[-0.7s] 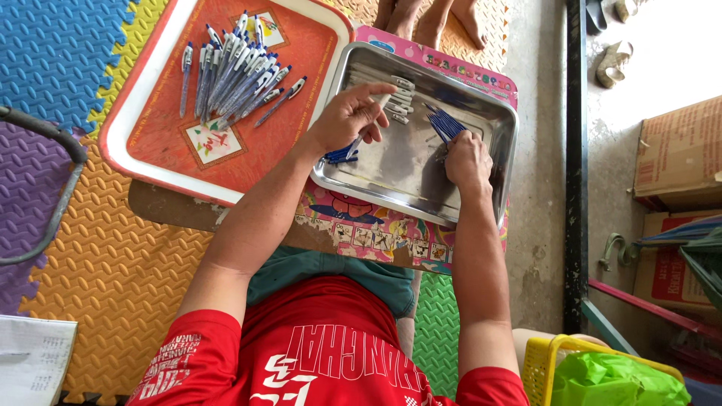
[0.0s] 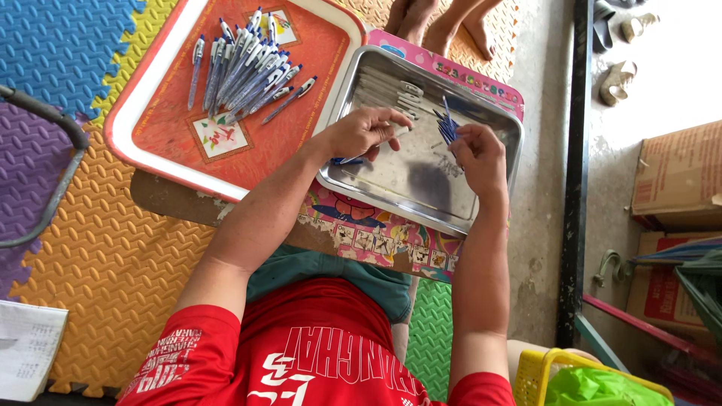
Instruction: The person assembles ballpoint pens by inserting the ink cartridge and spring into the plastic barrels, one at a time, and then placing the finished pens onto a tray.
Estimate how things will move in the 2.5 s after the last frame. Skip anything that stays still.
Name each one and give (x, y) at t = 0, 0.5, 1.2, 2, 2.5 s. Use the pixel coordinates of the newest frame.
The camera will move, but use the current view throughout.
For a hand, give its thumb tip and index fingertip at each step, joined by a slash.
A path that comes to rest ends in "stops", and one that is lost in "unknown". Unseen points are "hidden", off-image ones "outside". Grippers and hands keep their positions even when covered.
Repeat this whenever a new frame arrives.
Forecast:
clear plastic pen barrel: (384, 135) (374, 140) (374, 146) (376, 140) (369, 131)
blue ink cartridge: (450, 120) (439, 144) (432, 147) hidden hidden
left hand: (393, 128)/(409, 121) (394, 137)/(412, 134) (394, 146)/(413, 145) (394, 121)/(408, 113) (388, 110)/(403, 96)
right hand: (460, 144)/(461, 136) (465, 145)/(458, 138) (458, 147)/(453, 140) (446, 127)/(433, 121) (369, 163)/(369, 157)

